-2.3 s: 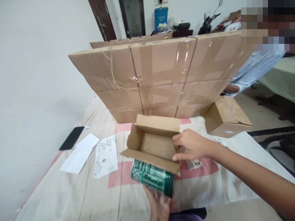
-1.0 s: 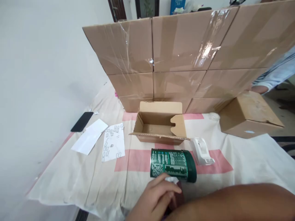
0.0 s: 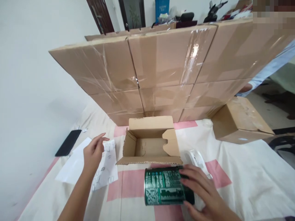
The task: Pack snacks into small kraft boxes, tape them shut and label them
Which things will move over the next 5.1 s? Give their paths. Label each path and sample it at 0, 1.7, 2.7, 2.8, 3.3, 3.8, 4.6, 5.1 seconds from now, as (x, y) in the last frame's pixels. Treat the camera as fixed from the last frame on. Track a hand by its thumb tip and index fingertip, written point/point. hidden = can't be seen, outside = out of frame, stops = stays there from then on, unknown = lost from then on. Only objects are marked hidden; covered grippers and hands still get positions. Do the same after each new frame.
small kraft box with tape marks: (148, 145) (150, 150) (152, 154) (152, 155) (152, 152) (155, 144) (162, 153) (167, 155)
green snack can: (169, 186) hidden (160, 137) (166, 142) (158, 142) (154, 147) (163, 149) (163, 149)
left hand: (101, 139)/(104, 134) (133, 138)/(127, 119) (133, 140)/(134, 122) (133, 142)/(134, 122) (129, 141)/(126, 121) (129, 139)/(127, 121) (119, 183)/(145, 151) (141, 167)/(139, 152)

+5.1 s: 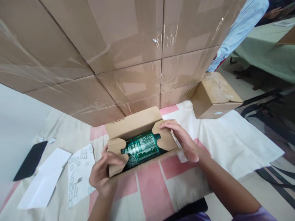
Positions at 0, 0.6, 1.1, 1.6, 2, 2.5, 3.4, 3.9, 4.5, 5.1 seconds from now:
left hand: (115, 166)/(112, 150) (117, 158)/(117, 149) (117, 155)/(122, 149) (143, 179)/(151, 177) (190, 160)/(191, 144) (188, 159)/(189, 145) (192, 162)/(191, 146) (193, 162)/(190, 145) (191, 160)/(188, 144) (191, 160)/(188, 144)
right hand: (196, 161)/(164, 124) (166, 143)/(160, 134) (165, 139)/(159, 134) (193, 134)/(193, 145) (190, 144)/(200, 156) (188, 148)/(190, 155) (193, 163)/(194, 172) (194, 164)/(197, 176) (192, 161)/(198, 173) (191, 161)/(196, 172)

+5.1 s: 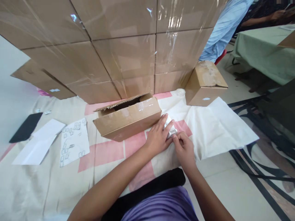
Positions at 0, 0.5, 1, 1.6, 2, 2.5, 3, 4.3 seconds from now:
small kraft box with tape marks: (128, 117) (128, 117) (128, 117) (134, 116) (129, 119) (131, 114) stops
strip of clear tape: hidden hidden (172, 136) (121, 119) (137, 104) (139, 107) (141, 107) (125, 111)
left hand: (174, 135)/(173, 120) (175, 136)/(173, 119) (174, 142)/(174, 132) (112, 120)/(121, 127) (136, 99)/(133, 110) (139, 105)/(137, 103) (136, 102)/(135, 98) (76, 126)/(80, 126)
right hand: (174, 134)/(177, 144) (173, 135)/(177, 144) (175, 141)/(173, 144) (157, 116)/(155, 101) (147, 105)/(139, 100) (147, 106)/(139, 99) (147, 107)/(142, 91) (150, 106)/(142, 98)

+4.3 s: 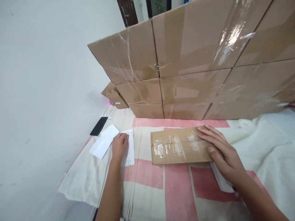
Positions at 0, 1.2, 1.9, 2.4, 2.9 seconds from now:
small kraft box with tape marks: (182, 145) (181, 146) (181, 147) (182, 148) (182, 154)
right hand: (208, 147)/(199, 136) (207, 147)/(199, 137) (207, 148)/(199, 138) (207, 148)/(199, 139) (167, 210)/(161, 210)

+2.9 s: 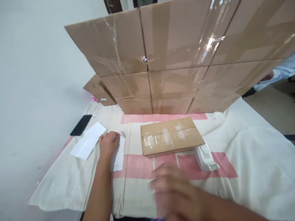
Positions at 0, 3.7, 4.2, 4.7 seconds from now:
small white label sticker: hidden (116, 139) (115, 141) (141, 143)
right hand: (157, 191)/(151, 192) (114, 144)/(116, 141) (113, 150)/(115, 143) (180, 173)/(174, 167)

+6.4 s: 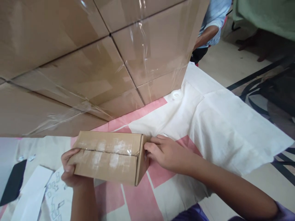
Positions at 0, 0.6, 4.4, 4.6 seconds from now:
small kraft box with tape marks: (111, 157) (108, 156) (94, 123) (94, 123)
right hand: (148, 147)/(147, 157) (150, 150)/(153, 154) outside outside

